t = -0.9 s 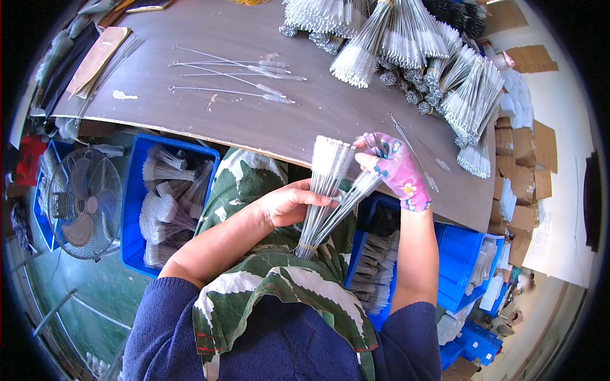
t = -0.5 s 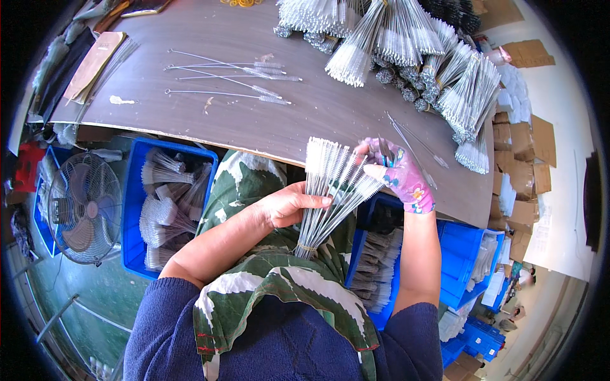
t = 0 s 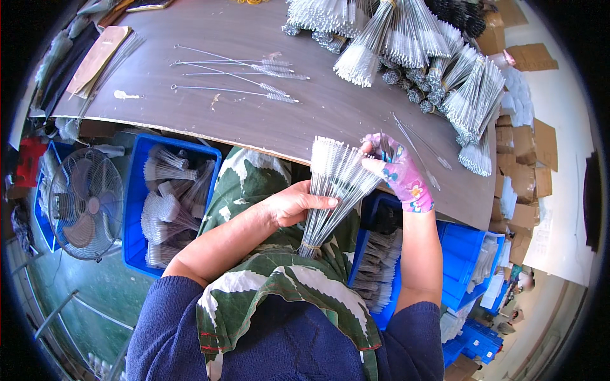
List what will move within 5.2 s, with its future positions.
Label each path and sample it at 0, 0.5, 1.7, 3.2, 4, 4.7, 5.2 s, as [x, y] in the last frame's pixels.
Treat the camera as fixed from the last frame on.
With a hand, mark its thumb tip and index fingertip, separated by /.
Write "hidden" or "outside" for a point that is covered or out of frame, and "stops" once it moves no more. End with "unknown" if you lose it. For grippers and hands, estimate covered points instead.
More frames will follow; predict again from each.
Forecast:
bundle of white-bristled wire brushes: [333, 190] [331, 190] [332, 190] [333, 192] [337, 192] [351, 201] [359, 207]
small teal-handled scissors: [387, 150] [390, 156] [382, 146] [374, 145] hidden hidden hidden
left hand: [337, 202]/[342, 191] [333, 203]/[336, 194] [328, 205]/[332, 195] [322, 210]/[333, 197] [328, 202]/[334, 194] [335, 203]/[336, 198] [348, 208]/[350, 229]
right hand: [364, 160]/[366, 152] [369, 167]/[365, 151] [364, 158]/[361, 152] [357, 158]/[348, 150] [349, 159]/[346, 148] [360, 178]/[355, 169] [383, 193]/[375, 174]

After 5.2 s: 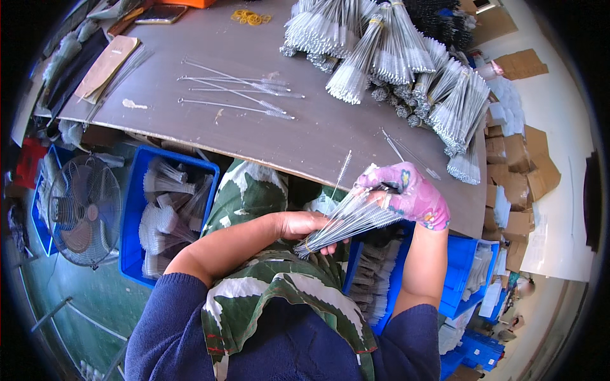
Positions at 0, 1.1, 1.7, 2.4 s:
bundle of white-bristled wire brushes: [351, 215] [334, 170] [334, 174] [332, 179]
small teal-handled scissors: hidden [358, 199] [360, 211] [366, 215]
left hand: [340, 218]/[343, 239] [331, 191]/[331, 187] [337, 214]/[338, 193] [326, 205]/[330, 194]
right hand: [372, 200]/[365, 184] [349, 175]/[357, 165] [351, 190]/[356, 169] [362, 189]/[363, 184]

